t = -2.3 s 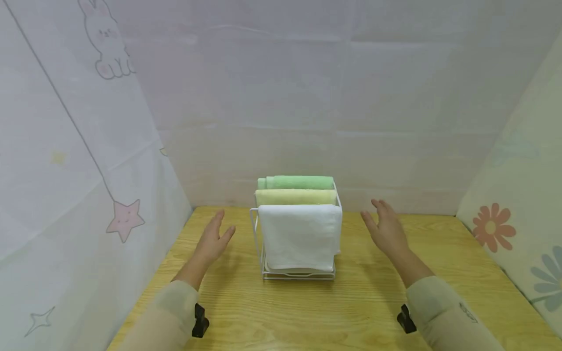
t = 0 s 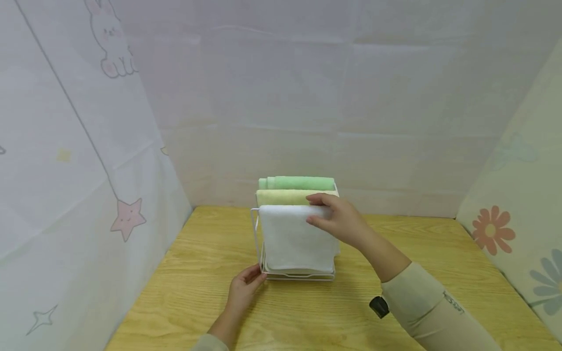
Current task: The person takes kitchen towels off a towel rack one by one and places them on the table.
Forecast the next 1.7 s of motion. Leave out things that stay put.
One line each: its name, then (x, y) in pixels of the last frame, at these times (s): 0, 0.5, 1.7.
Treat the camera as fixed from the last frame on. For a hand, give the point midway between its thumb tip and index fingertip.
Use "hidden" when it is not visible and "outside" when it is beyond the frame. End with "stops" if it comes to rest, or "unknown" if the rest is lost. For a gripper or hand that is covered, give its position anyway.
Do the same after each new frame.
white towel: (299, 237) (299, 237) (308, 214)
right hand: (299, 210) (298, 211) (307, 183)

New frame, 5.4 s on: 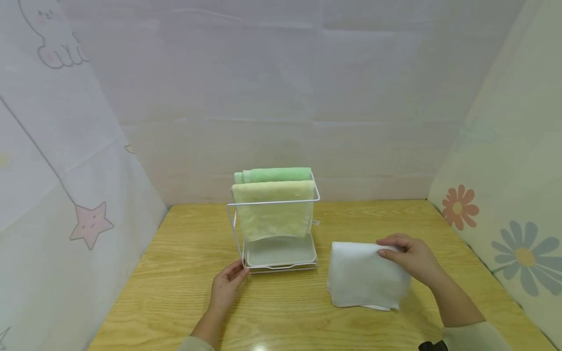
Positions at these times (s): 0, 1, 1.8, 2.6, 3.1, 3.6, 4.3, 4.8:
white towel: (368, 276) (361, 266) (360, 267) (358, 268) (358, 267) (360, 266) (369, 259) (390, 250)
right hand: (369, 247) (356, 233) (357, 236) (359, 240) (347, 251) (321, 272) (327, 274) (351, 261)

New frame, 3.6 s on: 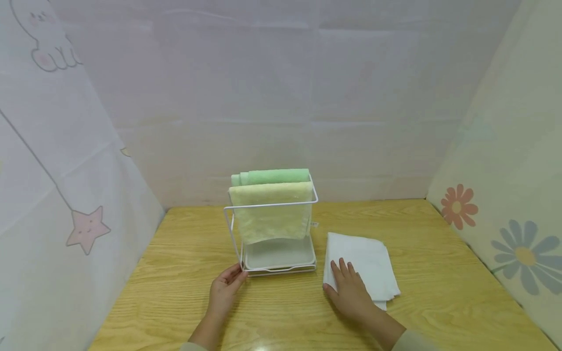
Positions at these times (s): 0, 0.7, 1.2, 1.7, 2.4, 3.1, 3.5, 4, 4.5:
white towel: (359, 268) (368, 261) (389, 251) (404, 246) (422, 236) stops
right hand: (320, 274) (327, 276) (350, 263) (365, 255) (397, 250) (390, 249) (391, 247) (369, 216) (321, 173)

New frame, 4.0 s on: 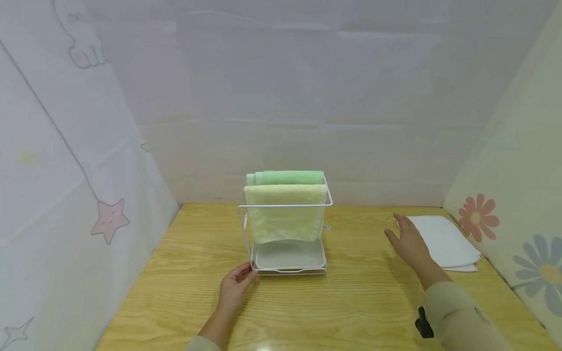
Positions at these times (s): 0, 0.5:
right hand: (382, 221) (335, 175)

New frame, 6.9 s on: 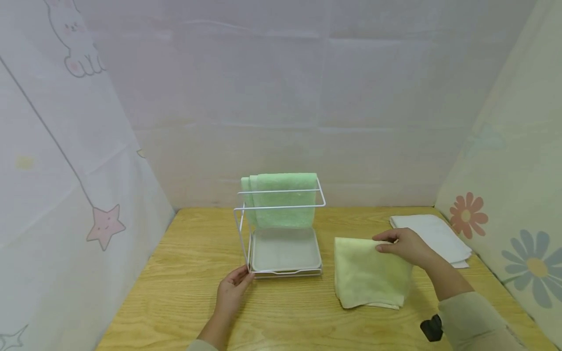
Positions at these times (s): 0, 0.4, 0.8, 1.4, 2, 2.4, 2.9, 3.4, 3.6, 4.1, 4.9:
yellow towel: (372, 273) (367, 270) (365, 271) (364, 272) (363, 271) (364, 269) (364, 267) (368, 252) (370, 247) (371, 240) (369, 238)
right hand: (366, 244) (358, 241) (354, 244) (353, 243) (350, 255) (342, 271) (341, 274) (348, 259) (350, 254) (349, 246) (352, 241)

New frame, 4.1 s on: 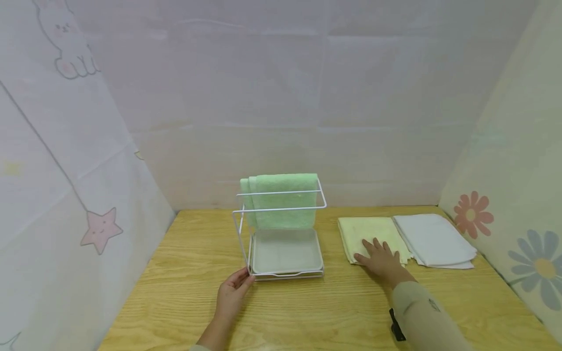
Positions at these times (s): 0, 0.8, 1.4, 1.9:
right hand: (351, 248) (355, 242) (347, 205) unknown

